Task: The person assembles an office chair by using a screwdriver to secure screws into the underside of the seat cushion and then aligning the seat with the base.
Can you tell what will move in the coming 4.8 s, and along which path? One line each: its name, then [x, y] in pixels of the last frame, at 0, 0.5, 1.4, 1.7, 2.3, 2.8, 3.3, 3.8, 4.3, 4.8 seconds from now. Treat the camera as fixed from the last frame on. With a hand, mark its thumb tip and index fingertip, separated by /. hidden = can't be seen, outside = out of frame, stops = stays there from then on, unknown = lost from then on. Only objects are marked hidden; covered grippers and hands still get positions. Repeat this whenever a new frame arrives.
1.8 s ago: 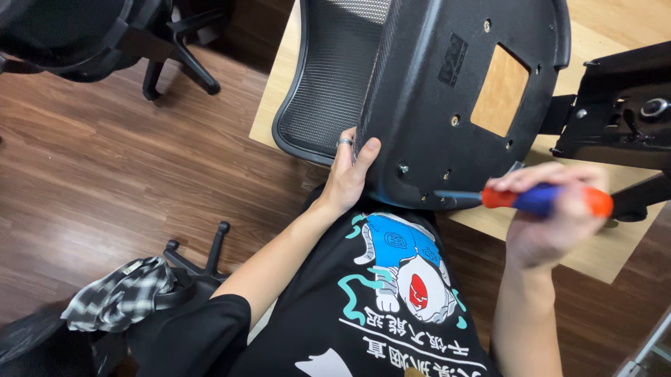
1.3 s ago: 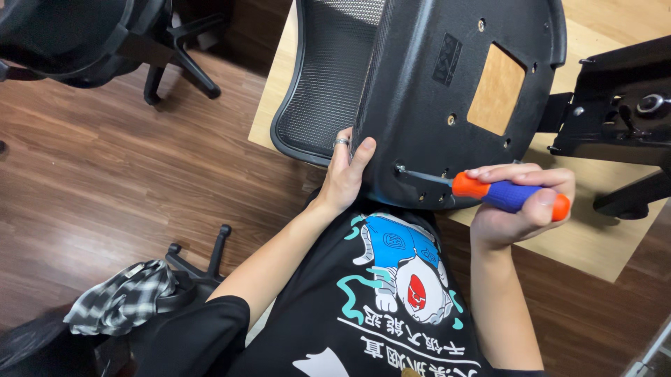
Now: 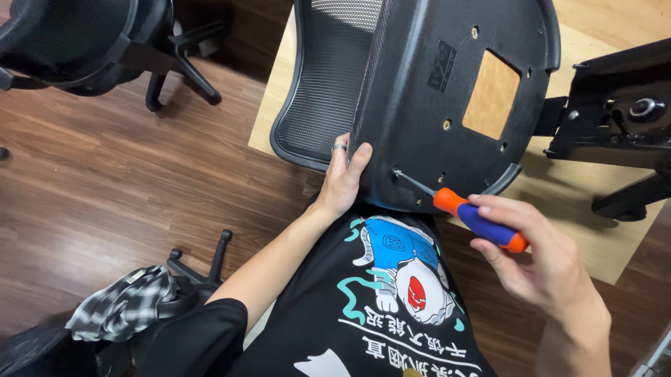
orange and blue screwdriver: [464, 210] [467, 202] [472, 202] [466, 206] [472, 200] [464, 202] [465, 198] [460, 202] [456, 203] [460, 194]
left hand: [365, 147]/[362, 132] [364, 145]/[361, 131] [364, 149]/[361, 132] [365, 149]/[361, 132] [369, 149]/[358, 129] [391, 173]/[347, 115] [393, 177]/[345, 121] stops
right hand: [473, 242]/[488, 209] [482, 220]/[515, 189] [503, 210]/[519, 209] [483, 231]/[505, 193] [490, 222]/[509, 184] [479, 225]/[495, 193] [474, 218]/[499, 189] [469, 218]/[504, 202] [466, 217]/[495, 201] [472, 201]/[500, 186]

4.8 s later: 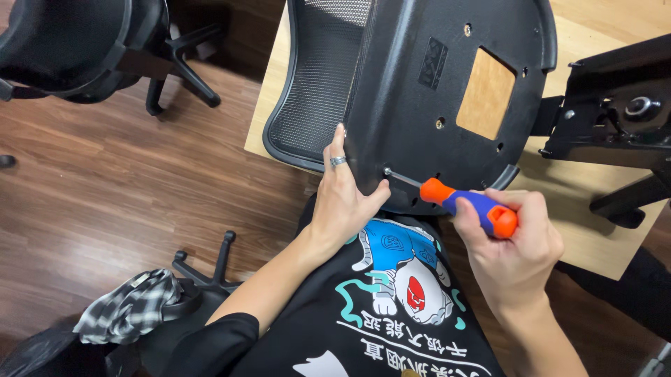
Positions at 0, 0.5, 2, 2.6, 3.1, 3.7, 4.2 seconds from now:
orange and blue screwdriver: [451, 198] [453, 205] [468, 201] [466, 201] [456, 205] [463, 197] [454, 200]
left hand: [385, 183]/[334, 124] [387, 182]/[336, 121] [399, 203]/[347, 127] [405, 128]/[356, 76] [402, 121]/[363, 65] [399, 117]/[355, 70] [400, 119]/[356, 69]
right hand: [463, 204]/[491, 190] [467, 247]/[475, 206] [478, 227]/[496, 192] [478, 227]/[496, 195] [464, 220]/[493, 203] [491, 203]/[510, 190] [466, 208]/[499, 189]

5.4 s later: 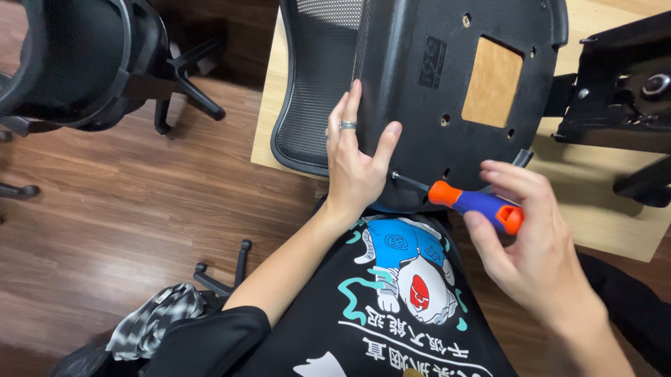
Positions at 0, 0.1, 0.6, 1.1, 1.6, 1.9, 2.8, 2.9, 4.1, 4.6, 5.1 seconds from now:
orange and blue screwdriver: [460, 200] [461, 203] [461, 202] [464, 200] [470, 200] [467, 198] [432, 175] [432, 169] [428, 184] [426, 170] [440, 163]
small silver screw: [394, 175] [397, 172] [395, 173] [393, 171] [396, 169] [392, 168] [367, 155] [364, 153] [363, 172] [354, 155] [359, 149]
left hand: [395, 129]/[354, 84] [395, 142]/[349, 93] [390, 196]/[348, 138] [359, 175]/[346, 140] [358, 165]/[369, 158] [382, 191]/[351, 148] [382, 169]/[319, 138] [378, 163]/[315, 138] [369, 150]/[310, 132] stops
right hand: [476, 213]/[501, 179] [471, 227]/[490, 184] [468, 229]/[486, 187] [473, 223]/[503, 187] [469, 216]/[503, 191] [466, 210]/[500, 193] [434, 197]/[460, 162] [434, 179]/[467, 154] [446, 204]/[458, 168] [436, 181]/[470, 150] [457, 161]/[482, 155]

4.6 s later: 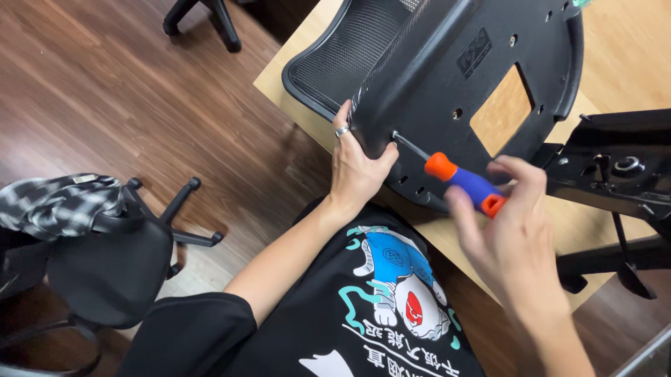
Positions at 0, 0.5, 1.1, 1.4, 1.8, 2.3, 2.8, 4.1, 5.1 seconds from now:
orange and blue screwdriver: [453, 175] [460, 178] [449, 172] [443, 178] [437, 179] [443, 177] [445, 179] [445, 178] [444, 173]
right hand: [459, 187]/[500, 172] [477, 181]/[500, 185] [461, 176]/[487, 178] [438, 194]/[476, 182] [440, 196]/[475, 175] [452, 187]/[485, 174] [457, 193]/[486, 169] [455, 199]/[484, 174] [447, 191]/[477, 170]

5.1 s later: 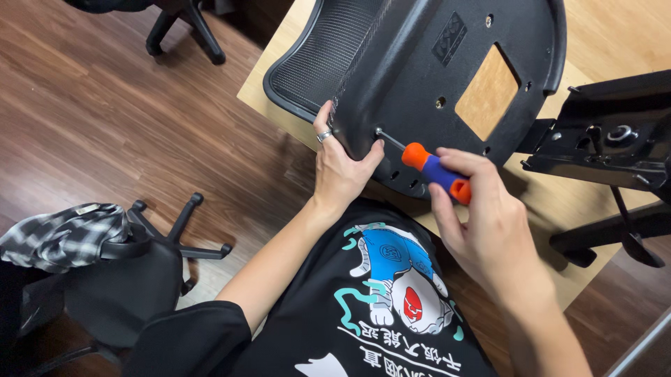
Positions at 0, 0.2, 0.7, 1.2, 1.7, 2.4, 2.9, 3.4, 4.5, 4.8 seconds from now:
orange and blue screwdriver: [427, 163] [443, 162] [440, 156] [438, 153] [433, 162] [438, 155] [435, 166] [441, 162] [513, 194] [510, 191]
left hand: [381, 144]/[329, 99] [381, 143]/[330, 99] [382, 142]/[330, 98] [382, 141]/[331, 98] [383, 141]/[331, 96] [381, 141]/[331, 98] [382, 141]/[331, 98] [382, 141]/[330, 97] [383, 122]/[375, 128] [383, 118]/[372, 128]
right hand: [432, 181]/[459, 156] [466, 166]/[488, 178] [455, 169]/[480, 168] [446, 163]/[468, 143] [442, 190]/[460, 151] [453, 159]/[483, 167] [437, 194]/[451, 161] [457, 158]/[483, 183] [556, 193]/[549, 205] [556, 194]/[547, 204]

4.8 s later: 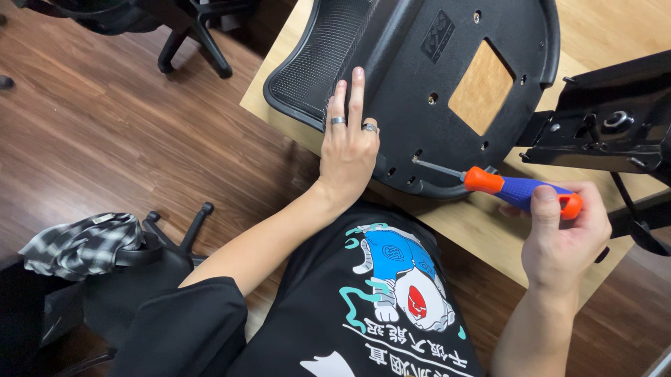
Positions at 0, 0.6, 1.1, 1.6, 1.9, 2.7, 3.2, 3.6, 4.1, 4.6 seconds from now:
orange and blue screwdriver: [500, 185] [507, 180] [454, 153] [442, 156] [434, 157] [418, 153] [411, 154] [428, 147] [422, 146] [413, 146]
left hand: [371, 118]/[361, 129] [371, 142]/[332, 97] [371, 144]/[334, 99] [370, 144]/[333, 100] [369, 143]/[333, 99] [367, 143]/[330, 100] [366, 143]/[329, 102] [366, 143]/[329, 101] [366, 143]/[330, 101] [371, 142]/[349, 103]
right hand: [545, 186]/[538, 196] [565, 178]/[538, 189] [491, 165]/[491, 153] [464, 170]/[483, 151] [461, 187]/[462, 157] [426, 173]/[443, 151] [435, 191]/[447, 158] [437, 151]/[468, 127] [436, 155]/[468, 136] [444, 180]/[453, 153]

